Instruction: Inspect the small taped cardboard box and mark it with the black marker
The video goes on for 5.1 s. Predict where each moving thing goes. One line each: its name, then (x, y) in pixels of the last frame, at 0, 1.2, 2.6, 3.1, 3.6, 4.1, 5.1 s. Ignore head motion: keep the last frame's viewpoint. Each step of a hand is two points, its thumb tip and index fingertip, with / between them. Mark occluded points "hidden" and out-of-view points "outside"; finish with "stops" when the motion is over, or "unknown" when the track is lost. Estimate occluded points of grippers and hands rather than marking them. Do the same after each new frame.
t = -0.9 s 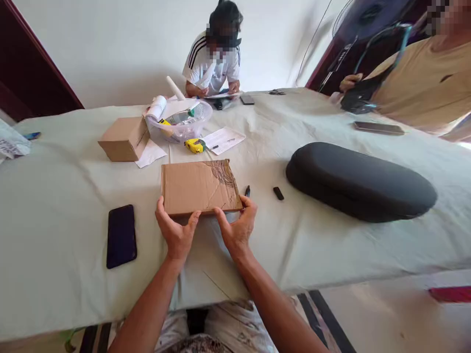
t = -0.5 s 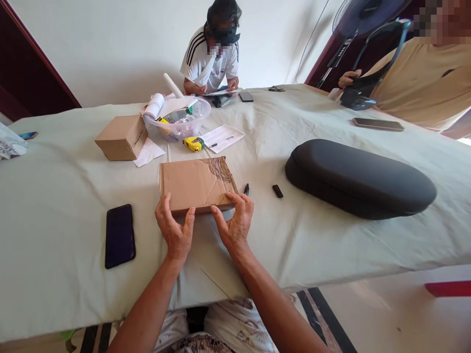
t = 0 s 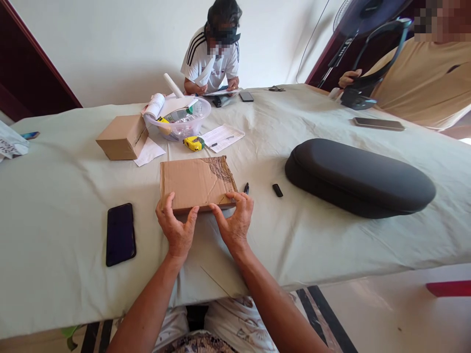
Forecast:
left hand: (195, 207)/(172, 194) (184, 205)/(164, 192) (161, 202)/(164, 204) (166, 201)/(164, 200) (173, 203)/(169, 192) (167, 202)/(166, 189) (183, 203)/(165, 197)
right hand: (212, 203)/(226, 195) (231, 198)/(234, 190) (241, 194)/(236, 193) (242, 193)/(238, 193) (248, 192)/(243, 194) (245, 192)/(241, 194) (223, 202)/(237, 183)

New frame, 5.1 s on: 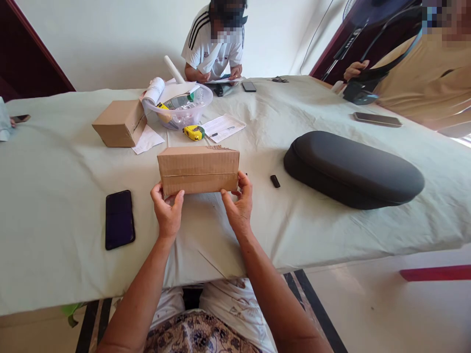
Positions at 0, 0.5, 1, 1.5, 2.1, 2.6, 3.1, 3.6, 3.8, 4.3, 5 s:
left hand: (183, 190)/(164, 185) (193, 194)/(164, 184) (197, 196)/(162, 184) (188, 192)/(157, 181) (182, 191)/(157, 181) (167, 189)/(161, 184) (165, 188)/(164, 187) (166, 188)/(164, 187) (165, 189)/(163, 187) (162, 188)/(160, 188) (167, 189)/(158, 179)
right hand: (223, 190)/(237, 172) (211, 192)/(239, 173) (207, 194)/(238, 173) (227, 188)/(239, 174) (238, 187)/(236, 179) (245, 186)/(244, 179) (235, 185)/(234, 183) (232, 187)/(233, 181) (233, 186)/(236, 181) (233, 187)/(233, 179) (229, 189)/(232, 175)

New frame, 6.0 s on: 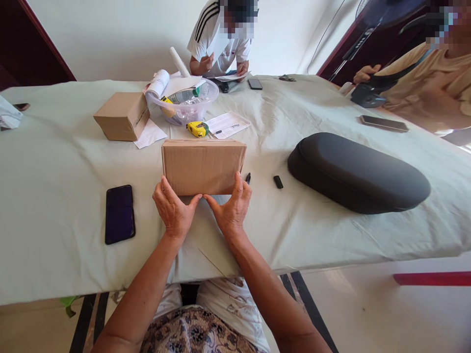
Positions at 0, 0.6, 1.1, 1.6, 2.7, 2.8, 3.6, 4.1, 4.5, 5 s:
small taped cardboard box: (203, 168) (198, 163) (200, 168) (192, 168) (200, 163) (203, 160) (212, 154) (210, 158) (208, 158) (208, 162)
left hand: (199, 193)/(162, 176) (167, 187)/(159, 173) (170, 190)/(161, 180) (191, 189)/(167, 171) (198, 192)/(182, 176) (204, 197)/(185, 176) (203, 197)/(195, 179) (194, 191)/(188, 176) (198, 192)/(184, 174) (188, 187)/(181, 175)
right hand: (207, 193)/(236, 172) (233, 188)/(241, 173) (228, 186)/(232, 183) (206, 200)/(211, 207) (207, 193)/(222, 177) (215, 192)/(228, 180) (237, 192)/(236, 182) (228, 194)/(227, 184) (226, 194)/(224, 186) (241, 188)/(248, 179)

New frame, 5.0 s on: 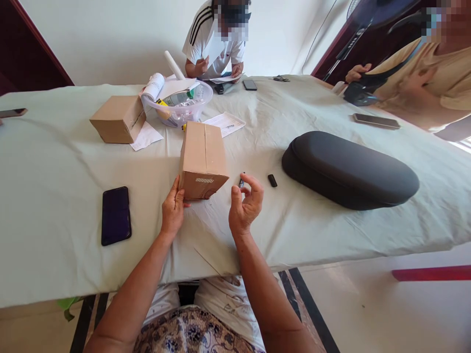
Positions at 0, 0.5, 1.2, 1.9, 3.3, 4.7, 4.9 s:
small taped cardboard box: (202, 163) (203, 164) (193, 162) (194, 168) stops
black marker pen: (241, 182) (241, 182) (241, 182) (241, 182) (241, 182) (241, 182) (229, 185)
left hand: (183, 188)/(177, 177) (181, 188)/(180, 178) (166, 184)/(172, 179) (169, 194)/(164, 179) (184, 195)/(158, 171) (188, 196)/(158, 171) (189, 196)/(159, 172)
right hand: (234, 187)/(240, 178) (223, 184)/(220, 183) (199, 196)/(208, 179) (225, 188)/(225, 185) (229, 187)/(224, 189) (226, 192)/(229, 185) (228, 192)/(227, 188)

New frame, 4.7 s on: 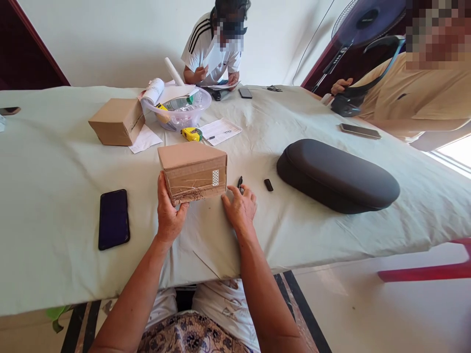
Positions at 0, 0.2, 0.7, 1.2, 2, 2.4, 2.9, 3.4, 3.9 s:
black marker pen: (240, 183) (230, 189) (240, 185) (271, 191) (229, 212) (211, 216) (233, 188) (236, 179) (233, 180)
left hand: (188, 199)/(159, 174) (189, 199)/(160, 175) (189, 199)/(160, 175) (187, 198)/(161, 175) (186, 196)/(160, 175) (184, 197)/(166, 178) (179, 195)/(166, 180) (170, 204)/(165, 181) (161, 194)/(158, 183)
right hand: (224, 196)/(227, 189) (227, 196)/(225, 191) (241, 185)/(236, 178) (254, 198)/(254, 191) (209, 214)/(206, 211) (194, 222)/(188, 214) (217, 193)/(230, 176) (230, 195)/(227, 181) (226, 193)/(220, 182)

